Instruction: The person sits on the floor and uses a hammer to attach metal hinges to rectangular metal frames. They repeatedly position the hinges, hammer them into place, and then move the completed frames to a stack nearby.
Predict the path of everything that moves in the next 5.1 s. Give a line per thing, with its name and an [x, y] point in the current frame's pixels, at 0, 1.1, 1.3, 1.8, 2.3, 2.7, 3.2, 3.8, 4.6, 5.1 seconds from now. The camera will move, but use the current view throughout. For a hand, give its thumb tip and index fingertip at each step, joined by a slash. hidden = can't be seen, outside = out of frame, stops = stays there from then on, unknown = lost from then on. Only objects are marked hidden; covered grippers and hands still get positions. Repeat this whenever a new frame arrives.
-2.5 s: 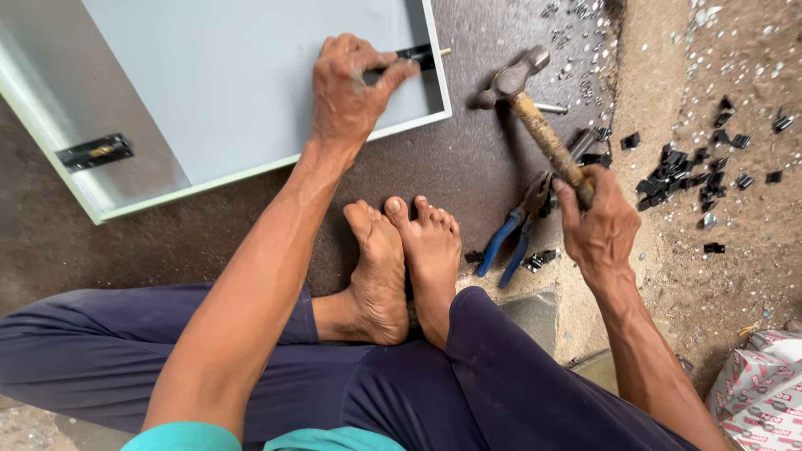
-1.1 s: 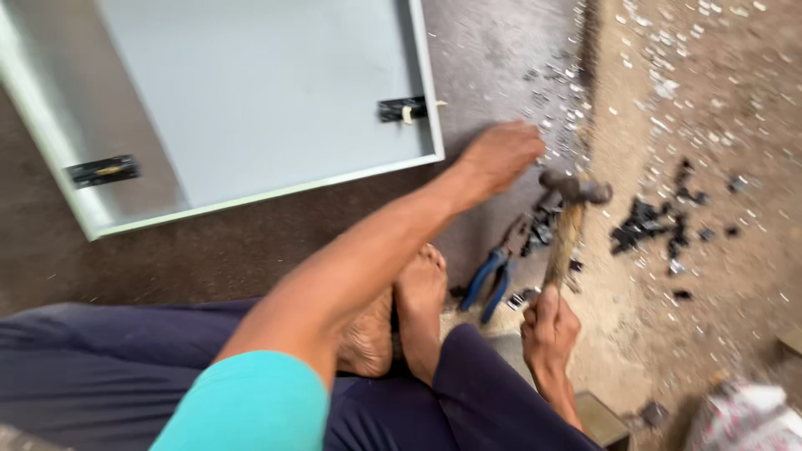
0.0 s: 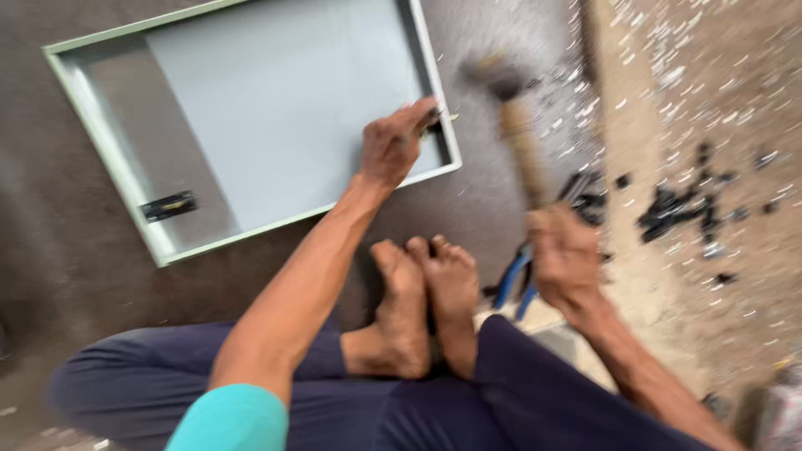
wooden-handled hammer: [520, 138] [568, 238] [529, 208] [718, 229] [714, 153] [571, 149] [533, 188] [492, 170] [548, 234] [548, 234]
thick cylindrical steel punch: [574, 188] [467, 93] [409, 101] [425, 108] [345, 45] [287, 90] [424, 101] [419, 101] [555, 287] [555, 287]
thin silver metal rod: [429, 119] [512, 216] stops
left hand: [425, 104]/[434, 95] [478, 111]/[485, 98] [409, 105]/[414, 83] [405, 109]/[420, 95] [359, 116]/[358, 82] [278, 113]/[300, 74] [412, 105]/[428, 83] [425, 106]/[431, 89] [465, 206]/[446, 106] [421, 140]/[408, 118]
right hand: [528, 212]/[530, 230] [573, 299]/[562, 322] [539, 269]/[531, 290] [601, 229]/[568, 237] [640, 226]/[603, 238] [566, 229]/[552, 257] [540, 255]/[532, 283] [520, 231]/[520, 246] [566, 221]/[572, 215] [550, 125]/[555, 119]

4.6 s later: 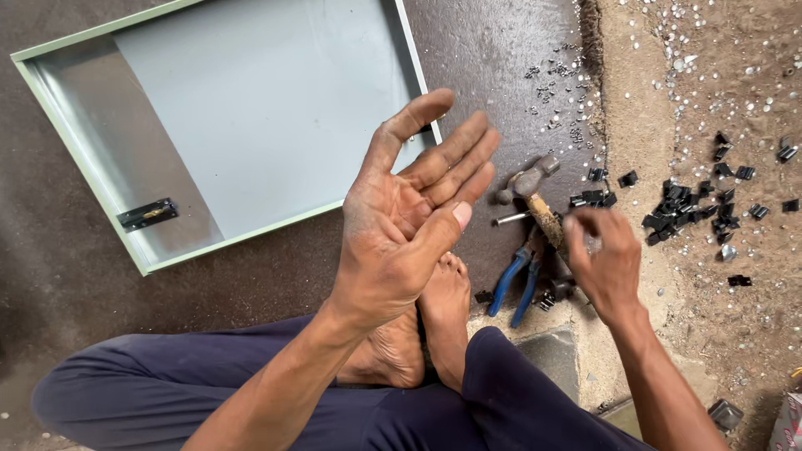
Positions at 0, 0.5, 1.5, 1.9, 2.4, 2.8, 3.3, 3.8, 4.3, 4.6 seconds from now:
rectangular metal frame panel: [232, 119] [232, 119] [257, 139] [253, 140] [226, 150] [256, 162] [252, 162] [244, 165] [235, 148] [210, 140]
wooden-handled hammer: [545, 219] [545, 219] [545, 219] [545, 219] [545, 219] [554, 221] [459, 172] [474, 178] [456, 180] [503, 154]
left hand: [465, 205]/[446, 102] [422, 139]/[409, 117] [384, 204]/[368, 195] [382, 206]/[369, 195] [373, 169]/[349, 150] [388, 187]/[372, 182] [388, 189]/[378, 185] [386, 188]/[375, 182] [390, 177]/[373, 174] [390, 88]/[366, 88]
right hand: [570, 222]/[577, 216] [554, 124]/[559, 118] [564, 138]/[570, 130] [559, 126]/[560, 126] [429, 173]/[443, 135] [572, 274]/[594, 272] [486, 239]/[484, 249] [487, 238]/[490, 260] [476, 235]/[483, 259] [486, 234]/[487, 251]

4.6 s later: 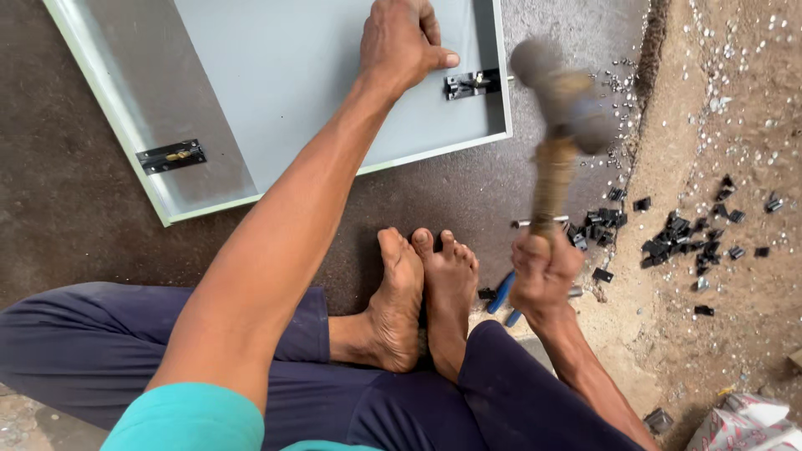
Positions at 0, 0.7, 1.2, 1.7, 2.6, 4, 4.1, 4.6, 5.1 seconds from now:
rectangular metal frame panel: [282, 81] [282, 81] [282, 81] [282, 81] [290, 55] [315, 135] [317, 141] [319, 227] [356, 230]
wooden-handled hammer: [555, 157] [612, 121] [761, 239] [552, 196] [602, 169] outside stops
blue-handled pliers: [506, 291] [506, 291] [506, 291] [506, 291] [506, 291] [610, 403] [727, 326] [599, 225] [660, 278]
left hand: [454, 60]/[430, 53] [434, 62]/[432, 39] [439, 69]/[436, 53] [467, 80]/[439, 55] [391, 12]/outside [463, 69]/[382, 44] [440, 80]/[391, 61] [436, 153]/[420, 147] [429, 175]/[427, 175]
right hand: [523, 233]/[512, 250] [566, 231]/[539, 242] [609, 257]/[577, 241] [567, 260]/[562, 280] [632, 225]/[651, 207] [576, 437]/[550, 383] [578, 370]/[567, 319] [554, 300]/[539, 216] [616, 372]/[635, 368]

